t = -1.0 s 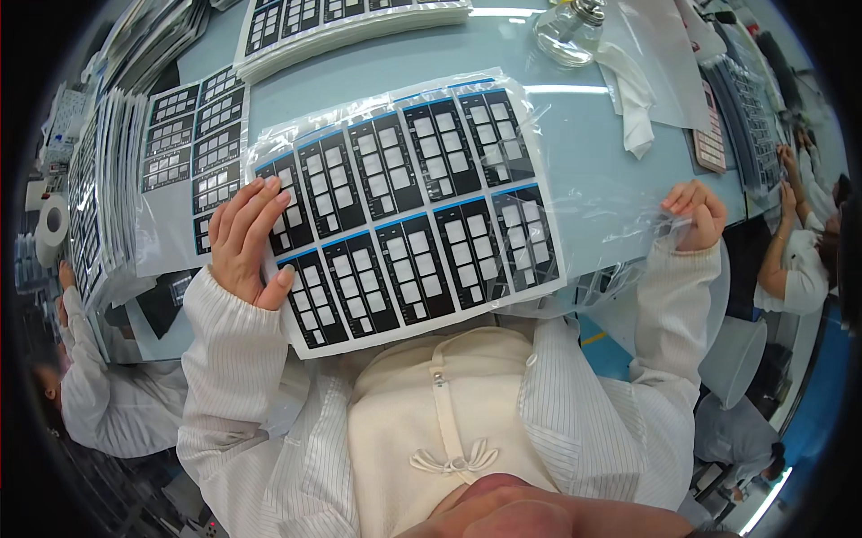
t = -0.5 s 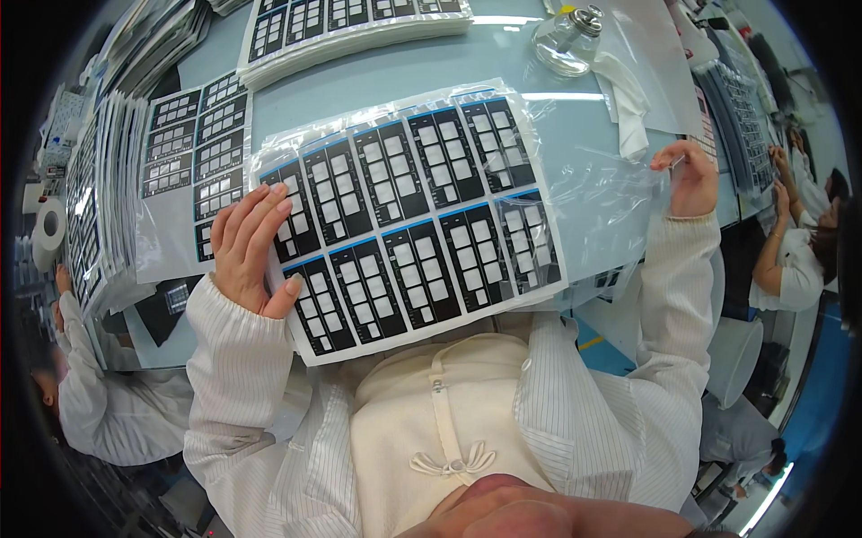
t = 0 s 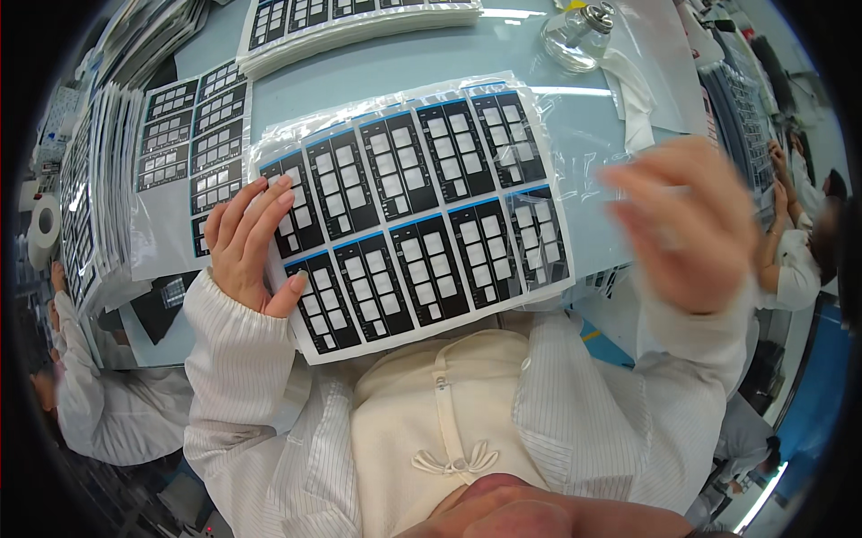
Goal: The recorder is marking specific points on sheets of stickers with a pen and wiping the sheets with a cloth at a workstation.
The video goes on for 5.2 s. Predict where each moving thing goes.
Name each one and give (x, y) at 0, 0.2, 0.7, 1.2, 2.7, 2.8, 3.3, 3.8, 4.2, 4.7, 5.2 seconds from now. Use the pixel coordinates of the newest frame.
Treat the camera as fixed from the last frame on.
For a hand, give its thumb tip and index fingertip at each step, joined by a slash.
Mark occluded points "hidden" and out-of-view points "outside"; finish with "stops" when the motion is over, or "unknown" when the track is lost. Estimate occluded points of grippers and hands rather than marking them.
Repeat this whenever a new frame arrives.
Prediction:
clear plastic protective film: (582, 202) (582, 202) (573, 149) (568, 147) (526, 143) (539, 144) (564, 178) (557, 185) (571, 199) (606, 248) (754, 244)
left hand: (302, 265)/(290, 191) (301, 269)/(291, 189) (297, 273)/(293, 192) (301, 272)/(295, 194) (432, 270)/(458, 212) (430, 271)/(458, 210) (427, 282)/(467, 208) (428, 277)/(464, 201) (433, 280)/(461, 196) (442, 284)/(456, 199) (438, 287)/(457, 163)
right hand: (646, 208)/(641, 171) (509, 211)/(488, 189) (495, 215)/(479, 200) (492, 200)/(485, 193) (542, 126)/(550, 128) (570, 110)/(576, 117) (578, 215)/(585, 202) (537, 138)/(527, 114) (588, 193)/(589, 186) (651, 261)/(654, 254) (792, 227)/(790, 205)

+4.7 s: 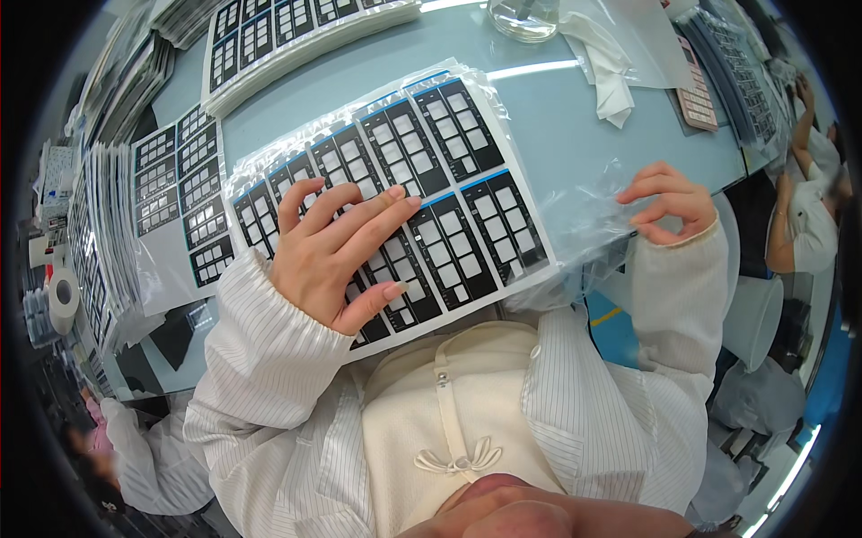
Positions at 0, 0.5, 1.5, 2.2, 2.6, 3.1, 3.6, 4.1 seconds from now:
white sheet of black keypad stickers: (393, 213) (393, 213) (393, 213) (393, 213) (400, 216) (411, 225) (416, 231) (401, 207)
clear plastic protective film: (593, 222) (752, 197) (296, 443) hidden hidden hidden hidden hidden
left hand: (405, 286)/(406, 200) (382, 293)/(371, 172) (288, 468)/(286, 463) (171, 371)/(167, 375) (234, 182)/(232, 175) (239, 200)/(229, 198) (239, 204)/(233, 204) (202, 193)/(216, 195)
right hand: (646, 229)/(647, 221) (796, 171)/(789, 145) (476, 33)/outside (482, 71)/(473, 52) (473, 65)/(472, 57) (481, 64)/(484, 57) (493, 69)/(502, 72) (511, 32)/(512, 33)

